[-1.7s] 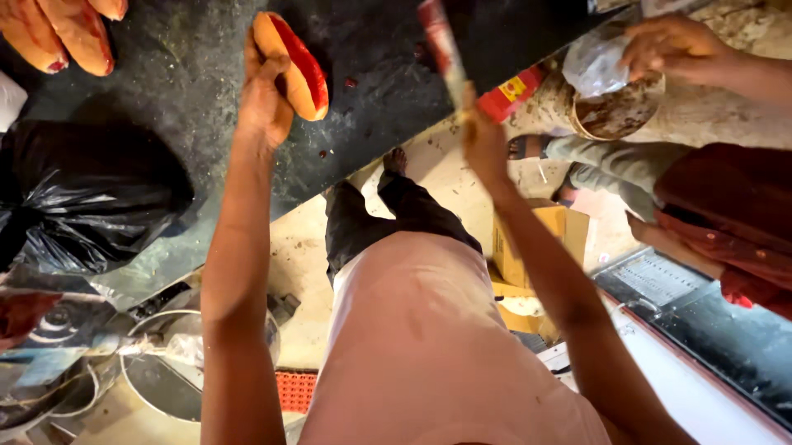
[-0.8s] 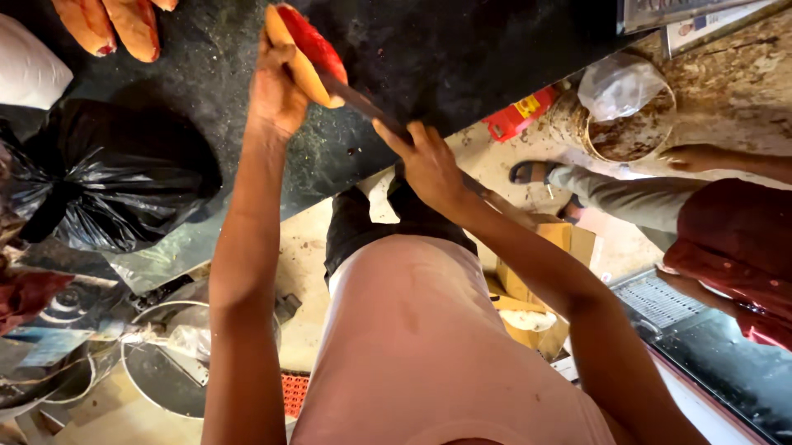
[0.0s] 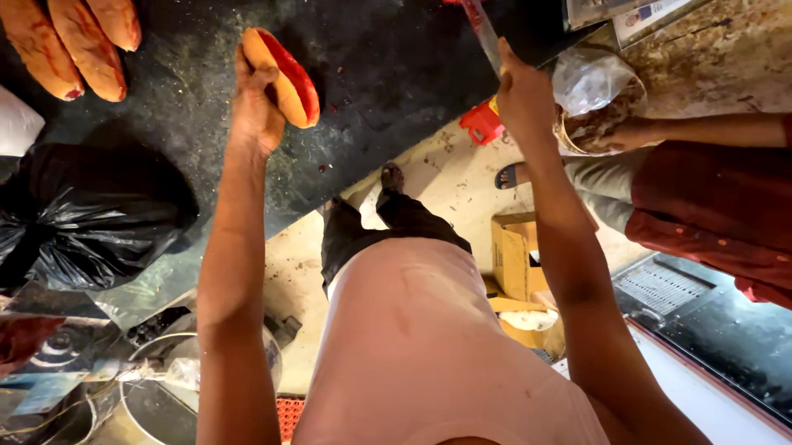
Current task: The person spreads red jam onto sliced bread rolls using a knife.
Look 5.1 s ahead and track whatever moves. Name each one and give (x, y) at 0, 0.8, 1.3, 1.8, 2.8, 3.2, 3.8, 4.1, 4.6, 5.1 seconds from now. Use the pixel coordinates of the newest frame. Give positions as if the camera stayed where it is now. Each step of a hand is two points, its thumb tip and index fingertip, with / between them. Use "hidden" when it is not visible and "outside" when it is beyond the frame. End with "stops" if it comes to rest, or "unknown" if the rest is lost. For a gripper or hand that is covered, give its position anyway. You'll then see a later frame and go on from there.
long knife with wooden handle: (510, 80) (447, 141) (444, 75) (473, 109) (372, 95) (314, 22) (275, 110) (236, 63) (290, 71) outside
sliced bread roll: (282, 77) (302, 91) (305, 94) (270, 68) (267, 73) (217, 44) outside (193, 11) (160, 10) (212, 46)
left hand: (274, 78)/(250, 37) (286, 91)/(284, 39) (289, 93)/(287, 42) (210, 63)/(246, 34) (210, 35)/(291, 30) outside outside outside outside (152, 0)/(212, 23)
right hand: (510, 77)/(504, 43) (421, 145)/(384, 129) (425, 90)/(386, 78) (476, 132)/(463, 99) (384, 110)/(357, 86) (326, 48)/(284, 2) (296, 127)/(252, 106) (274, 98)/(230, 69) (310, 89)/(264, 78) (334, 16)/outside

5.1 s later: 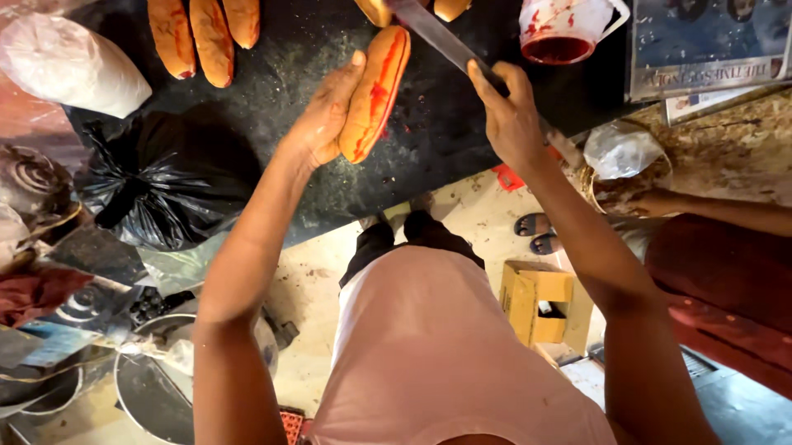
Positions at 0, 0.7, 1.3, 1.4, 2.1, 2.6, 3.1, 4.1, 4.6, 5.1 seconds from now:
long knife with wooden handle: (485, 74) (498, 144) (493, 123) (494, 123) (489, 172) (492, 165) (465, 181) (438, 184) (466, 172) (413, 112)
sliced bread roll: (375, 94) (396, 75) (276, 52) (266, 43) (266, 23) stops
sliced bread roll: (374, 10) (374, 10) (374, 10) (374, 10) outside (314, 122) (275, 209) (292, 180) (308, 135) (354, 132)
left hand: (357, 55)/(384, 77) (369, 47)/(397, 46) (278, 32)/(272, 25) (269, 25)/(260, 19) outside (289, 112)/(286, 94) (292, 190)/(259, 162) (321, 161)/(287, 124) (328, 128)/(286, 91) (362, 127)/(349, 80)
right hand: (485, 93)/(471, 66) (499, 156)/(468, 140) (501, 155)/(491, 118) (502, 157)/(493, 116) (494, 176)/(498, 148) (493, 179)/(500, 146) (468, 193)/(470, 167) (438, 190)/(446, 158) (469, 185)/(460, 161) (377, 129)/(376, 108)

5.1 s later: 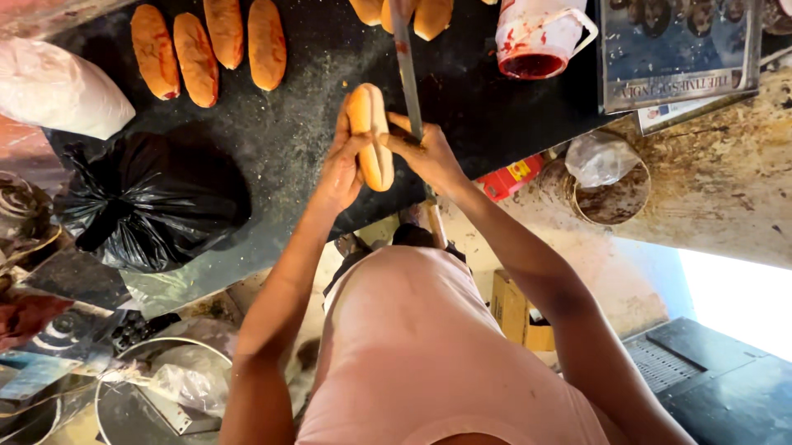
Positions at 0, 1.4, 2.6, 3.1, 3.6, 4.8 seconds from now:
long knife with wooden handle: (416, 124) (568, 159) (557, 194) (510, 178) (549, 192) (503, 188)
sliced bread roll: (371, 137) (389, 127) (428, 124) (444, 118) (403, 97) (408, 113)
left hand: (369, 138)/(355, 95) (395, 128)/(366, 82) (435, 122)/(410, 84) (443, 115)/(429, 76) (400, 94)/(391, 60) (405, 114)/(404, 76)
right hand: (382, 140)/(380, 121) (566, 159)/(566, 136) (559, 188)/(559, 165) (513, 200)/(505, 164) (550, 209)/(542, 177) (507, 196)/(501, 167)

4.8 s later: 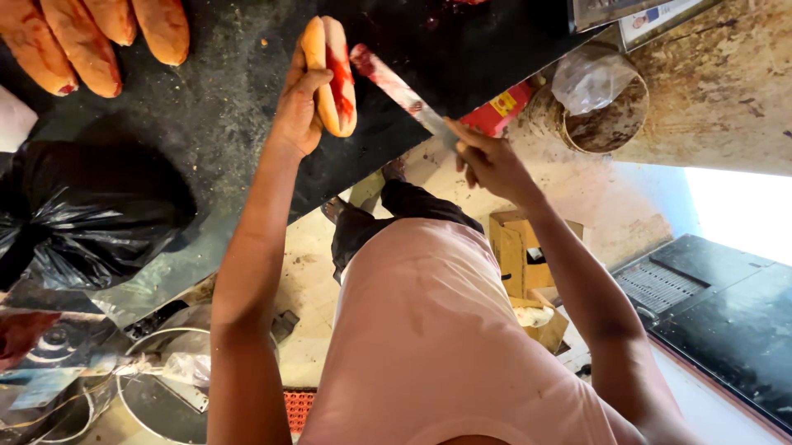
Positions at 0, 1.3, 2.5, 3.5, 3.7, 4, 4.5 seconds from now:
long knife with wooden handle: (455, 141) (502, 122) (413, 194) (437, 126) (433, 169) (474, 124) (396, 153)
sliced bread roll: (330, 77) (260, 103) (283, 101) (300, 88) (294, 81) (282, 74) (252, 97)
left hand: (327, 78)/(318, 31) (259, 109)/(229, 62) (276, 98)/(269, 49) (292, 94)/(289, 39) (284, 84)/(278, 36) (274, 82)/(265, 32) (248, 103)/(230, 53)
right hand: (462, 149)/(450, 118) (499, 116)/(500, 82) (413, 203)/(380, 180) (424, 134)/(399, 114) (429, 179)/(406, 155) (476, 131)/(468, 119) (401, 155)/(394, 128)

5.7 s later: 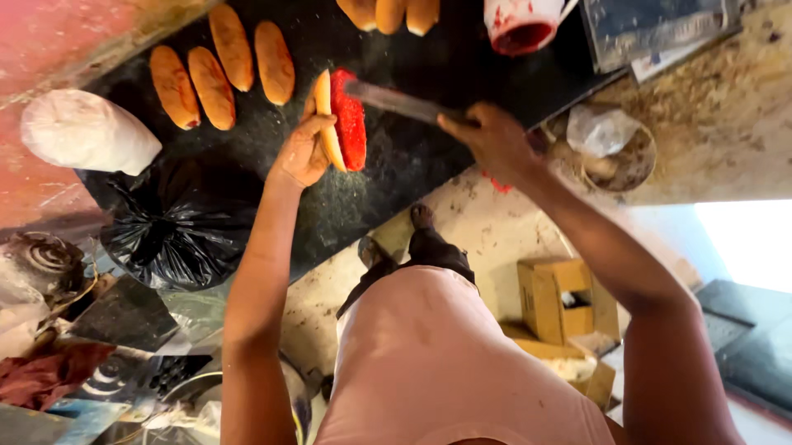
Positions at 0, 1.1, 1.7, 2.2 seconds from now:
long knife with wooden handle: (476, 124) (438, 199) (480, 163) (501, 153)
sliced bread roll: (342, 120) (296, 133) (345, 115) (348, 126)
left hand: (332, 122)/(327, 75) (289, 131)/(282, 98) (343, 113)/(335, 73) (348, 106)/(338, 80)
right hand: (468, 139)/(437, 124) (421, 188)/(411, 173) (467, 164)/(436, 151) (488, 157)/(476, 136)

